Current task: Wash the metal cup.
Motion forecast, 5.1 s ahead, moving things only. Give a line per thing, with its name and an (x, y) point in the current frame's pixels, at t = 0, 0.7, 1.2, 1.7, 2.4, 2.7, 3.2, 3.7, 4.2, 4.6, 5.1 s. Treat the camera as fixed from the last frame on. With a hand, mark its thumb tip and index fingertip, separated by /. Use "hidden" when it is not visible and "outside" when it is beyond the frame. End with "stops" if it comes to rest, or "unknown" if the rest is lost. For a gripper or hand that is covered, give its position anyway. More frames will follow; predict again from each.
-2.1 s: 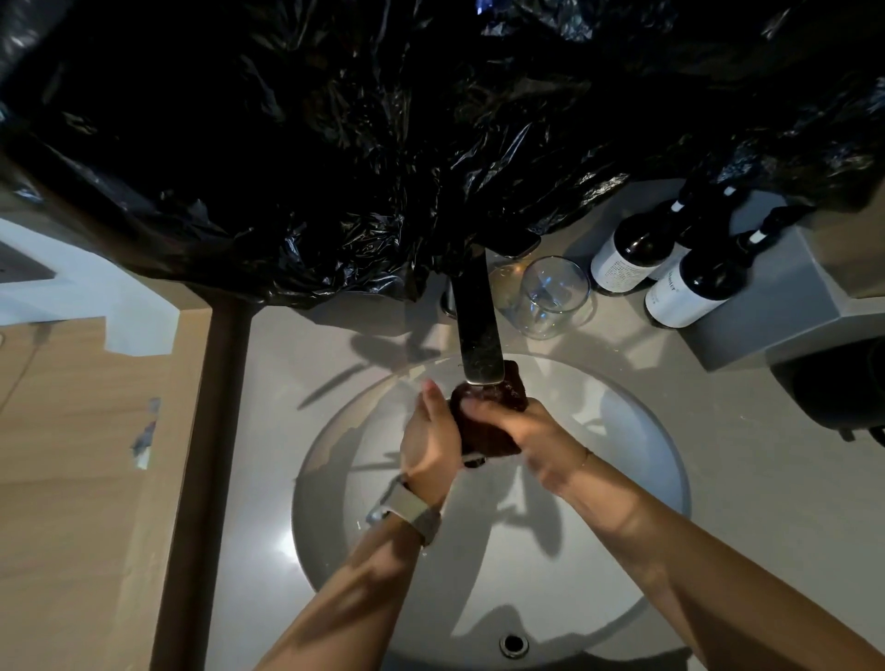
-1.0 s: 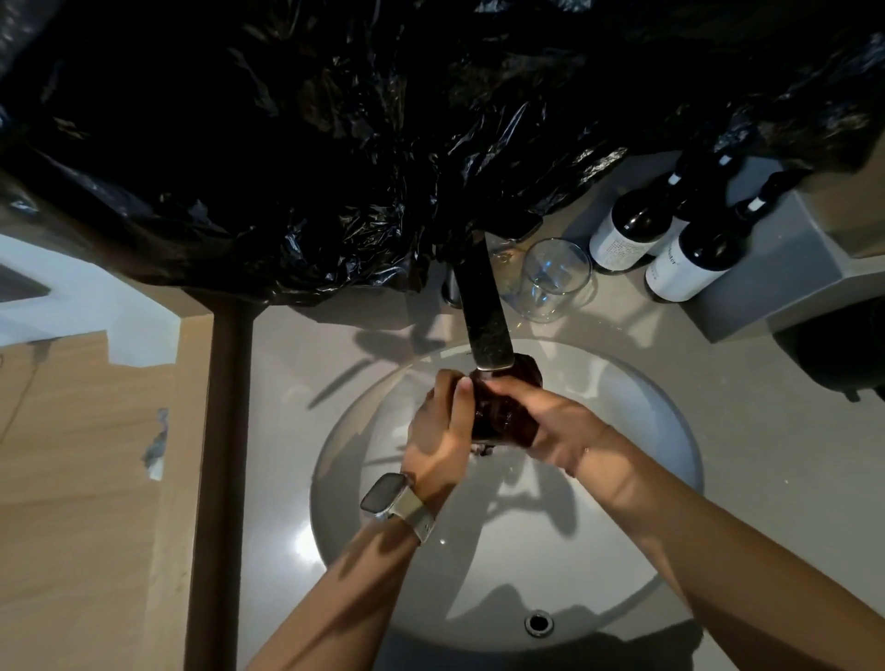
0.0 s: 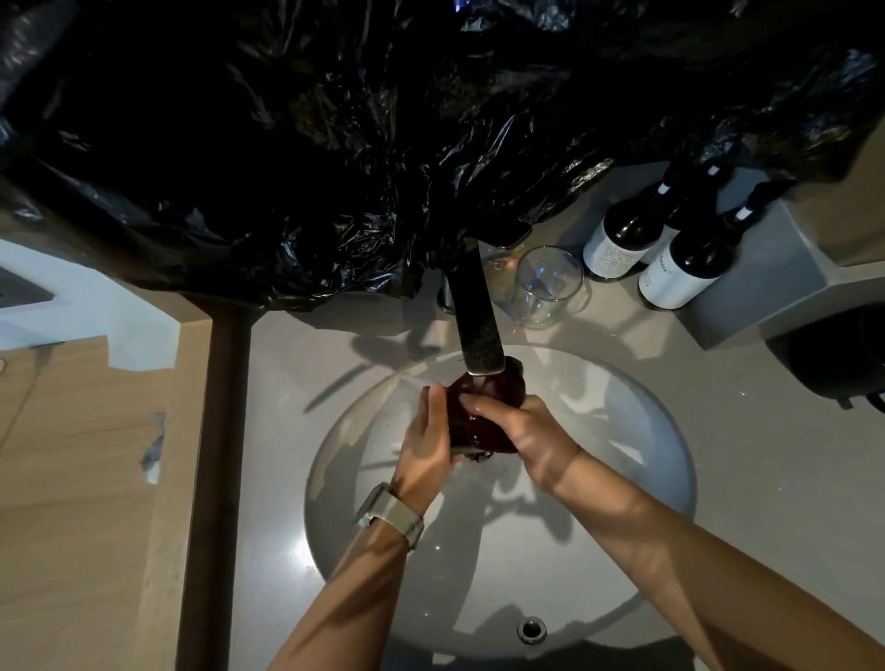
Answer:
shiny grey metallic cup: (459, 423) (473, 423) (468, 418) (462, 428) (477, 417) (464, 414) (456, 404) (468, 400) (467, 405) (463, 406) (479, 408)
dark reddish-brown cloth: (489, 405) (502, 406) (500, 402) (513, 403) (532, 426) (517, 413) (503, 414) (518, 408) (520, 425) (524, 432) (548, 422)
left hand: (435, 378)/(462, 409) (456, 390)/(465, 405) (459, 384)/(465, 390) (432, 396)/(466, 421) (455, 386)/(487, 406) (452, 390)/(476, 418) (431, 372)/(466, 387) (460, 366)/(477, 382) (458, 371)/(478, 388) (484, 429)/(480, 385) (496, 444)/(475, 376)
right hand: (463, 402)/(460, 401) (475, 384)/(470, 395) (477, 382)/(472, 392) (494, 410)/(493, 412) (499, 395)/(506, 371) (479, 397)/(490, 387) (472, 377)/(483, 386) (484, 386)/(499, 384) (480, 388)/(495, 400) (485, 397)/(491, 417) (533, 399)/(523, 391)

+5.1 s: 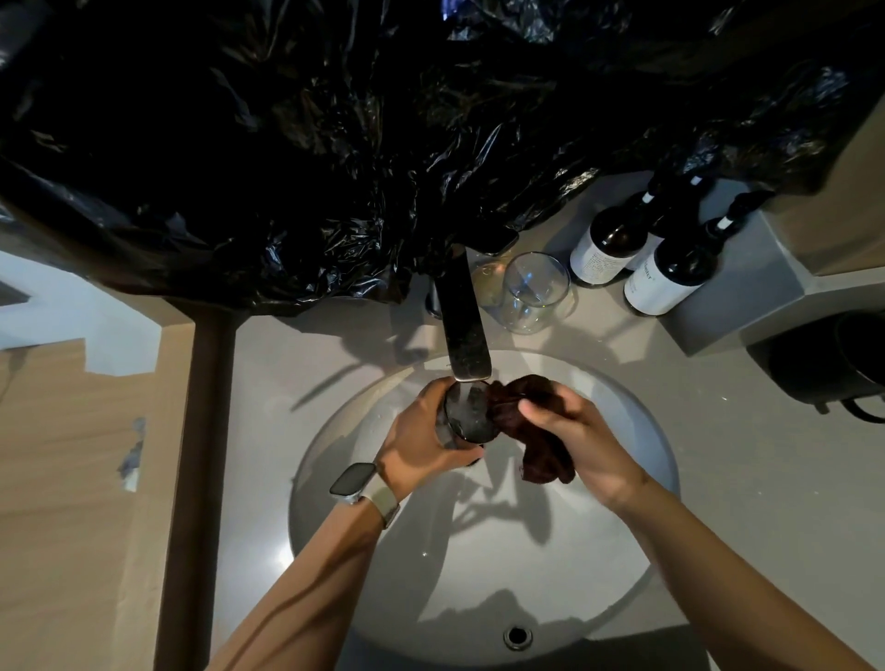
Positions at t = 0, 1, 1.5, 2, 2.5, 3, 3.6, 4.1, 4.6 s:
shiny grey metallic cup: (466, 414) (472, 414) (461, 433) (452, 420) (443, 426) (466, 413) (455, 424) (463, 433) (472, 429)
dark reddish-brown cloth: (535, 427) (512, 425) (480, 413) (486, 417) (482, 434) (510, 427) (499, 432) (493, 413) (502, 399)
left hand: (483, 450)/(463, 381) (463, 379)/(496, 394) (435, 383)/(474, 395) (423, 373)/(478, 388) (439, 381)/(465, 397) (434, 362)/(469, 379) (439, 377)/(476, 393) (438, 399)/(479, 401) (441, 395)/(479, 395)
right hand: (520, 405)/(510, 396) (486, 426)/(491, 412) (452, 413)/(448, 391) (471, 410)/(473, 389) (453, 442)/(450, 422) (515, 407)/(506, 388) (470, 438)/(466, 425) (466, 410)/(466, 398) (477, 394)/(476, 378)

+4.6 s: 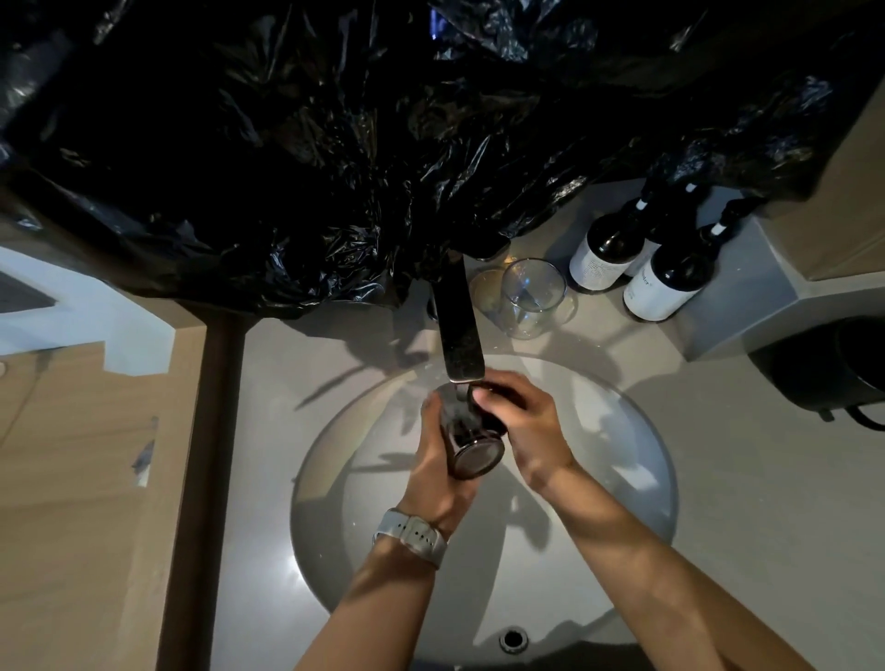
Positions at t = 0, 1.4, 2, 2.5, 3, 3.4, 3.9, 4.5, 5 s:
shiny grey metallic cup: (470, 432) (459, 418) (473, 412) (457, 430) (445, 436) (454, 429) (445, 432) (452, 426) (455, 427)
dark reddish-brown cloth: (498, 401) (558, 452) (556, 429) (505, 398) (491, 418) (501, 396) (508, 442) (476, 406) (498, 427)
left hand: (439, 397)/(478, 398) (481, 422)/(453, 374) (461, 388)/(485, 404) (442, 410)/(473, 427) (424, 414)/(455, 426) (430, 411)/(457, 429) (417, 407)/(447, 419) (439, 391)/(437, 404) (449, 398)/(438, 405)
right hand: (474, 397)/(473, 381) (565, 425)/(548, 411) (541, 421)/(545, 398) (481, 393)/(482, 374) (466, 415)/(464, 403) (472, 390)/(474, 383) (488, 429)/(486, 425) (461, 401)/(457, 390) (482, 390)/(478, 391)

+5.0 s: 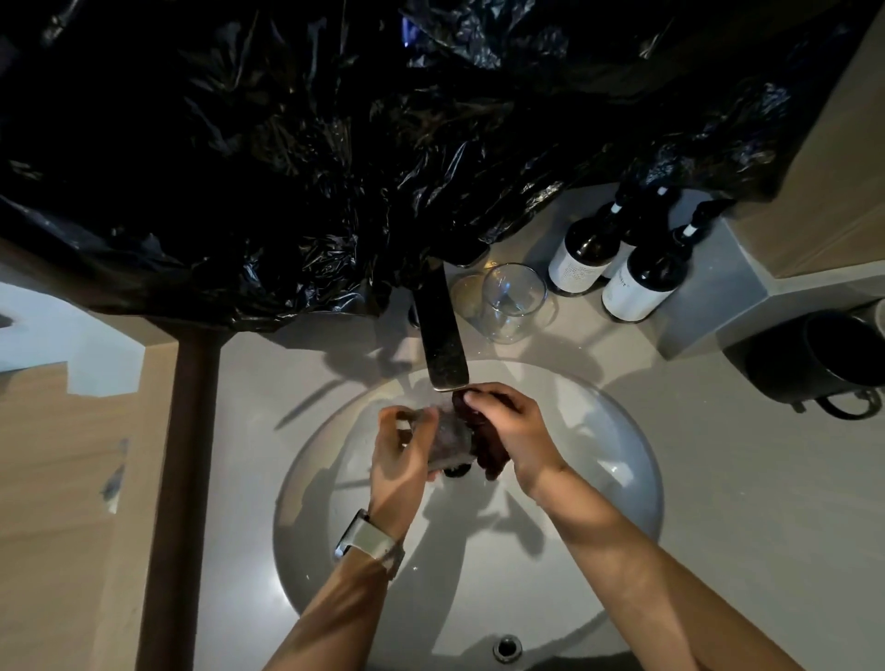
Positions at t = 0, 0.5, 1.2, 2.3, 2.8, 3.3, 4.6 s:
shiny grey metallic cup: (441, 436) (437, 423) (461, 424) (438, 434) (434, 438) (432, 438) (444, 446)
dark reddish-brown cloth: (484, 433) (491, 445) (490, 390) (469, 430) (471, 445) (465, 454) (488, 441)
left hand: (434, 406)/(423, 414) (475, 430)/(425, 376) (486, 455)/(461, 404) (428, 404)/(449, 417) (424, 410)/(441, 418) (425, 403)/(441, 417) (427, 422)/(450, 431)
right hand: (467, 397)/(463, 398) (481, 407)/(459, 413) (483, 391)/(475, 383) (465, 434)/(454, 426) (450, 439)/(445, 438) (442, 424)/(427, 425) (459, 437)/(463, 407)

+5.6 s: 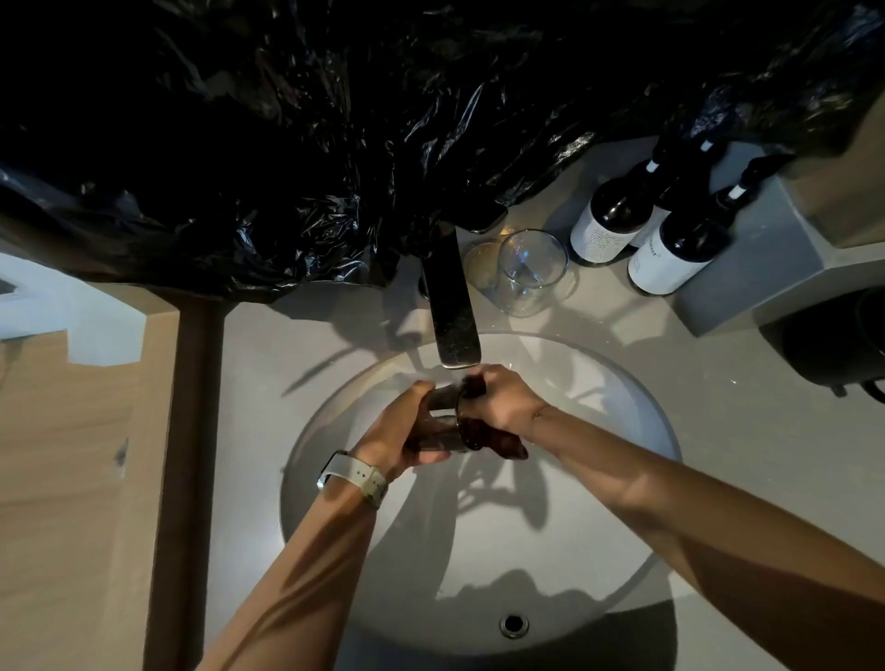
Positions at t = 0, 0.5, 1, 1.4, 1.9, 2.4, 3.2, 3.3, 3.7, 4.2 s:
shiny grey metallic cup: (444, 418) (443, 415) (447, 422) (451, 422) (462, 397) (456, 416) (530, 411) (500, 427) (541, 429) (636, 316)
dark reddish-brown cloth: (487, 427) (487, 417) (485, 420) (485, 415) (548, 433) (579, 448) (647, 466) (661, 470) (716, 466) (814, 426)
left hand: (434, 386)/(452, 407) (440, 390)/(455, 412) (438, 393)/(457, 412) (445, 398)/(463, 415) (450, 362)/(449, 360) (453, 372)/(434, 375) (497, 373)/(515, 388) (489, 384)/(469, 386) (510, 388)/(512, 403) (609, 295)/(623, 307)
right hand: (454, 405)/(458, 399) (446, 387)/(459, 378) (452, 400)/(457, 394) (456, 399)/(460, 388) (511, 405)/(529, 403) (548, 422)/(548, 405) (585, 404)/(619, 441) (598, 403)/(626, 436) (656, 398)/(678, 432) (750, 358)/(746, 373)

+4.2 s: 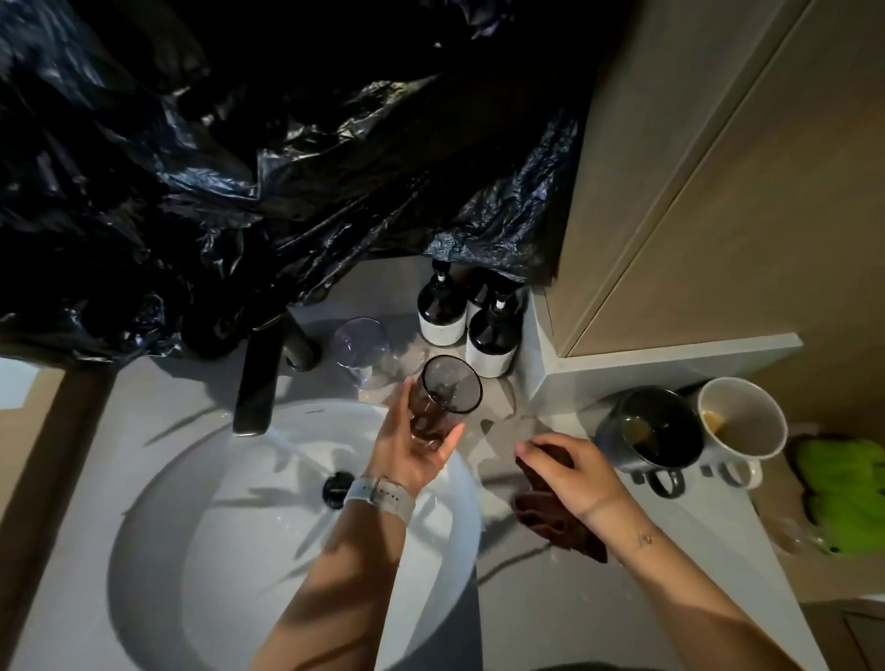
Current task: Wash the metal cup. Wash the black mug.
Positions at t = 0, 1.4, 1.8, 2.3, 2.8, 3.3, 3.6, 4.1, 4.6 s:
shiny grey metallic cup: (444, 397) (448, 374) stops
dark reddish-brown cloth: (556, 510) (581, 520) (744, 557) (772, 574) (594, 584) (359, 522) (346, 509) (376, 491) (379, 530)
black mug: (649, 432) (649, 432) (649, 432) (631, 433) (435, 477) (289, 462) (299, 452) (281, 457) (277, 457)
left hand: (420, 378)/(436, 389) (411, 412)/(415, 398) (634, 487)/(630, 477) (638, 490)/(654, 509) (405, 522)/(393, 553) (255, 493)/(237, 525) (259, 483)/(241, 508) (266, 475)/(262, 493) (270, 470)/(261, 487)
right hand: (515, 443)/(512, 457) (542, 459)/(540, 457) (704, 482)/(703, 484) (735, 497)/(732, 499) (558, 503)/(553, 509) (340, 462)/(344, 469) (330, 451)/(335, 461) (377, 465)/(382, 455) (352, 463)/(397, 487)

